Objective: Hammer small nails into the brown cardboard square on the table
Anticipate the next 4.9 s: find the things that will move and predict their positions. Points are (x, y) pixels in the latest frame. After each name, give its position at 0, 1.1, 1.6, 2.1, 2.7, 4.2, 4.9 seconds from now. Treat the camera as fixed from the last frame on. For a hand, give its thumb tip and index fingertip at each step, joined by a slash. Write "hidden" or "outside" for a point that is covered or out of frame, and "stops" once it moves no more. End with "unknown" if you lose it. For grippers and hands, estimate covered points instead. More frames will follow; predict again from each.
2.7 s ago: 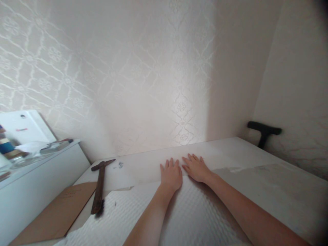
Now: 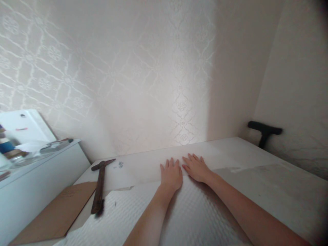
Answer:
brown cardboard square: (59, 212) (59, 212) (52, 215) (50, 218) (36, 211) (175, 181) (176, 183)

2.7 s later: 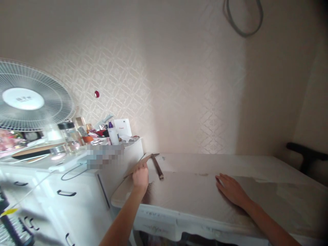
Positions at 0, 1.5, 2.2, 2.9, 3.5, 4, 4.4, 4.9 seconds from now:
brown cardboard square: (138, 165) (206, 174) (206, 177) (207, 175) (209, 175) stops
left hand: (143, 169)/(145, 165) (192, 170)/(192, 172) (158, 158)/(159, 160) (194, 159)/(194, 158) (197, 163)/(197, 164) (206, 168)/(207, 168) (206, 167)/(207, 168) (196, 163)/(197, 164)
right hand: (219, 184)/(217, 178) (208, 169)/(208, 165) (209, 171)/(208, 167) (209, 169)/(207, 166) (210, 169)/(207, 165) (209, 168)/(206, 169) (209, 170)/(208, 171) (209, 171)/(208, 172)

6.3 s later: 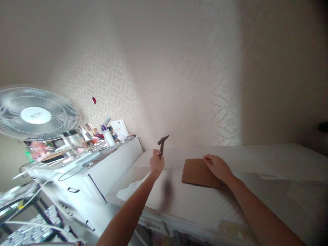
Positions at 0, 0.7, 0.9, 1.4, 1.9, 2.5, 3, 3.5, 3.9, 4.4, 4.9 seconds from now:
dark rusty hammer: (161, 151) (222, 157) (225, 161) (229, 173) (230, 168) (221, 164) (222, 164) (223, 163) (227, 166) (216, 156) (204, 161)
small metal nail: hidden hidden hidden (201, 166) hidden hidden hidden hidden hidden (185, 159) (184, 158)
left hand: (160, 157)/(160, 153) (221, 168)/(218, 161) (222, 164)/(219, 161) (200, 163)/(200, 164) (197, 163)/(197, 164) (188, 160)/(190, 160) (189, 161)/(190, 162) (190, 161)/(191, 162) (190, 161)/(191, 162) (188, 161)/(190, 159) (189, 162)/(189, 158)
right hand: (206, 160)/(203, 159) (220, 154)/(225, 148) unknown

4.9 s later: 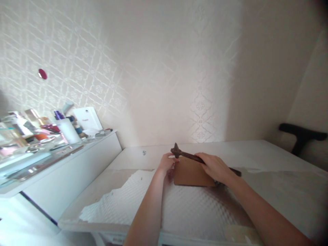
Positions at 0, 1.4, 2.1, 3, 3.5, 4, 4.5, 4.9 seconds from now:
left hand: (178, 161)/(178, 156) (177, 160)/(178, 157) (175, 160)/(176, 154) (171, 159)/(173, 155) stops

